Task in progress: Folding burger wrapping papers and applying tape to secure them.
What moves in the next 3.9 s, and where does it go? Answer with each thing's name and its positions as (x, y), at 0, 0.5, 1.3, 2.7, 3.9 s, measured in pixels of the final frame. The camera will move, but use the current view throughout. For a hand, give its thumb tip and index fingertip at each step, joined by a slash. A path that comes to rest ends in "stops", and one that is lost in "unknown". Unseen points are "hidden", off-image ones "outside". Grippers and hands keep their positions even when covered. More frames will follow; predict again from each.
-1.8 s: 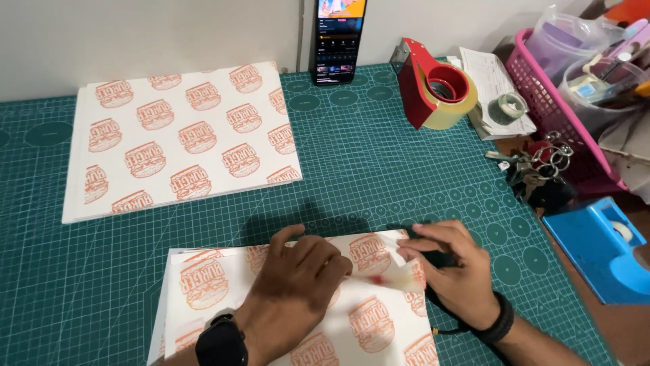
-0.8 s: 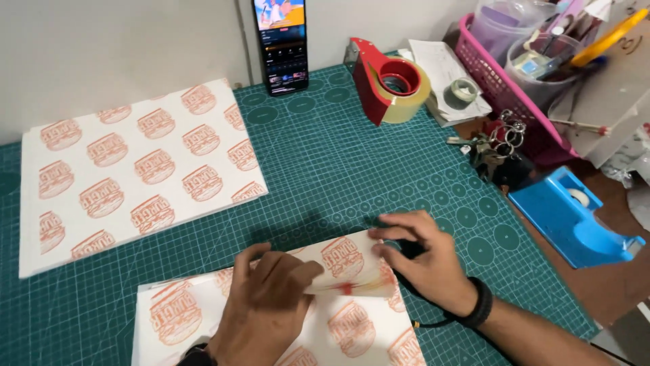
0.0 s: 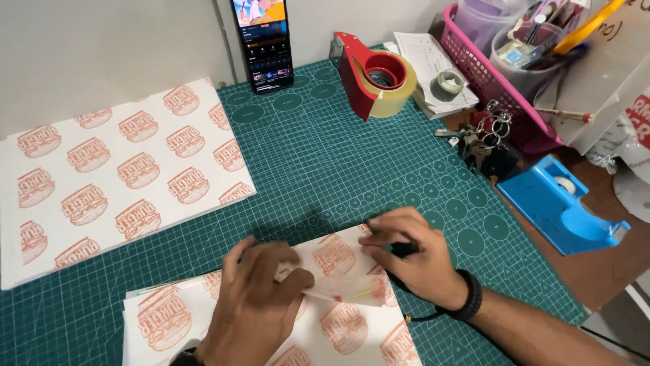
bundle of burger-print wrapping papers: (274, 323) (266, 330) (267, 331) (263, 332) (264, 325)
left hand: (293, 282)/(306, 284) (298, 276)/(310, 278) (289, 278)/(304, 281) (292, 274)/(296, 280) (294, 284)/(306, 270)
right hand: (367, 252)/(371, 230) (389, 256)/(392, 231) (367, 253)/(371, 221) (363, 257)/(370, 220) (366, 248)/(370, 216)

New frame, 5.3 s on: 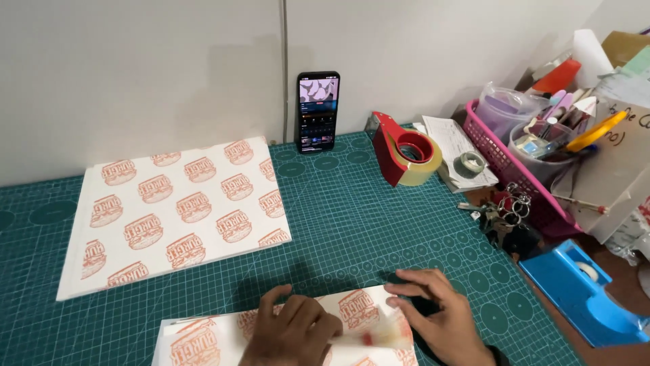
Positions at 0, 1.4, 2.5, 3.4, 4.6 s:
bundle of burger-print wrapping papers: (289, 341) (290, 361) outside stops
left hand: (319, 322)/(333, 328) (320, 326)/(331, 336) (326, 329)/(333, 330) (325, 321)/(337, 329) (326, 329)/(342, 317)
right hand: (393, 303)/(398, 273) (391, 310)/(398, 273) (397, 318)/(415, 275) (420, 321)/(433, 296) (392, 315)/(400, 276)

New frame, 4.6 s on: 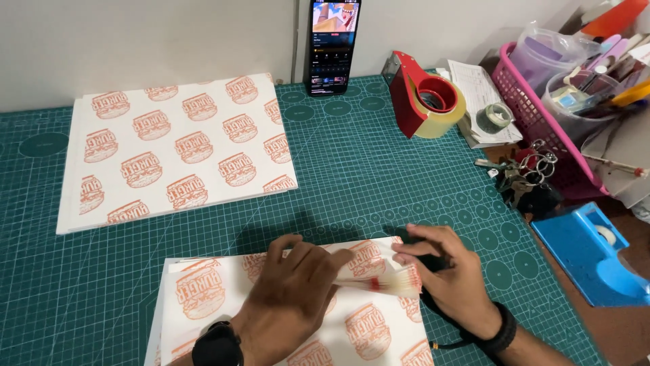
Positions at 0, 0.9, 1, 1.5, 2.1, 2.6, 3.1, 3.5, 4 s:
left hand: (331, 275)/(348, 264) (338, 277)/(338, 274) (338, 277)/(338, 275) (335, 272)/(337, 278) (331, 269)/(335, 278) (326, 268)/(338, 277) (335, 278)/(348, 269) (331, 273)/(345, 262) (335, 279)/(338, 273)
right hand: (398, 264)/(410, 227) (404, 265)/(410, 240) (412, 271)/(422, 247) (399, 264)/(407, 233) (408, 257)/(406, 233) (411, 263)/(413, 224) (411, 273)/(420, 244) (404, 258)/(413, 226) (411, 269)/(418, 240)

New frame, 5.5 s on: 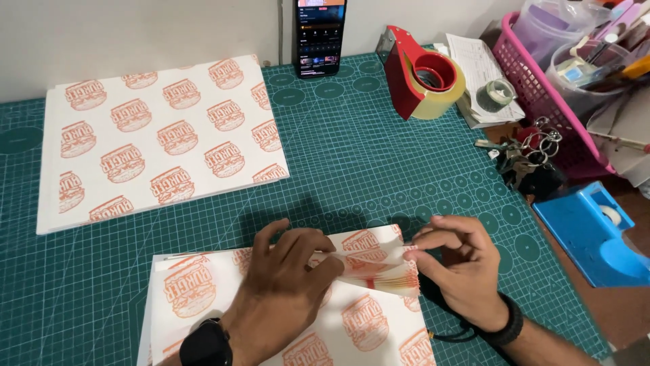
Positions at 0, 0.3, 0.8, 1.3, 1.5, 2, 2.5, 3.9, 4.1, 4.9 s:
bundle of burger-print wrapping papers: (287, 313) (285, 313) (287, 311) (289, 311) (291, 312) (294, 314) (270, 352) outside outside outside
left hand: (321, 260)/(333, 267) (322, 260)/(334, 268) (325, 268)/(340, 257) (330, 264)/(337, 265) (329, 272)/(339, 264) (334, 274)/(343, 252) (293, 306)/(290, 283) outside outside outside
right hand: (409, 257)/(433, 220) (411, 259)/(434, 222) (424, 247)/(435, 222) (398, 261)/(405, 226) (412, 264)/(423, 244) (411, 304)/(452, 282) (454, 258)/(489, 225) (431, 261)/(446, 226) (428, 266)/(441, 232) (423, 260)/(437, 231)

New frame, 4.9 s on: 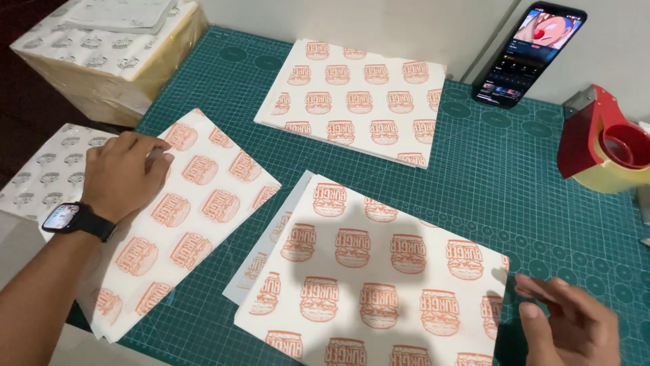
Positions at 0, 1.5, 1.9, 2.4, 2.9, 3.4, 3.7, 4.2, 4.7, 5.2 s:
bundle of burger-print wrapping papers: (171, 219) (243, 184) stops
stack of burger-print wrapping papers: (374, 280) (383, 270) (383, 258) (379, 268) (376, 272) (380, 260) (377, 263) (376, 264) (379, 259) (379, 257)
left hand: (163, 159)/(164, 150) (450, 247)/(457, 229) (425, 258)/(430, 249) (415, 257)/(428, 250) (417, 265)/(435, 254) (416, 257)/(429, 255) (419, 259)/(433, 254) (422, 248)/(434, 252) (426, 252)/(434, 258) (427, 254)/(433, 256)
right hand: (526, 300)/(558, 283) (496, 288)/(521, 268) (524, 301)/(546, 286) (503, 291)/(533, 280) (502, 281)/(529, 261) (521, 291)/(556, 269) (507, 291)/(550, 271) (508, 293)/(554, 276) (495, 284)/(522, 260) (504, 297)/(544, 282)

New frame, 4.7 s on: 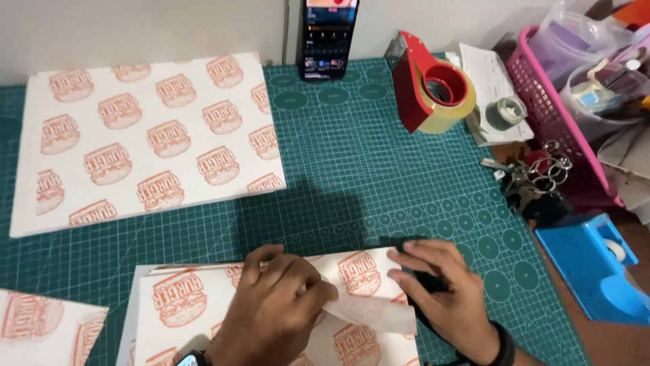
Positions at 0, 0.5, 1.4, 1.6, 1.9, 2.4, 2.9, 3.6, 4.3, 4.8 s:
stack of burger-print wrapping papers: (276, 320) (274, 320) (274, 324) (272, 327) (271, 328) (273, 322) (273, 320) (275, 324) (268, 333) (267, 329)
left hand: (317, 292)/(327, 297) (319, 295)/(326, 296) (315, 293)/(319, 299) (317, 300)/(320, 297) (318, 298)/(322, 297) (318, 301)/(323, 297) (305, 286)/(327, 282) (310, 291)/(316, 294) (312, 290)/(317, 296) (312, 282)/(328, 288)
right hand: (394, 281)/(405, 248) (405, 296)/(429, 272) (404, 286)/(432, 250) (406, 287)/(441, 248) (409, 294)/(447, 257) (392, 280)/(406, 249) (402, 278)/(420, 243) (410, 279)/(430, 241) (401, 288)/(426, 248) (406, 273)/(420, 239)

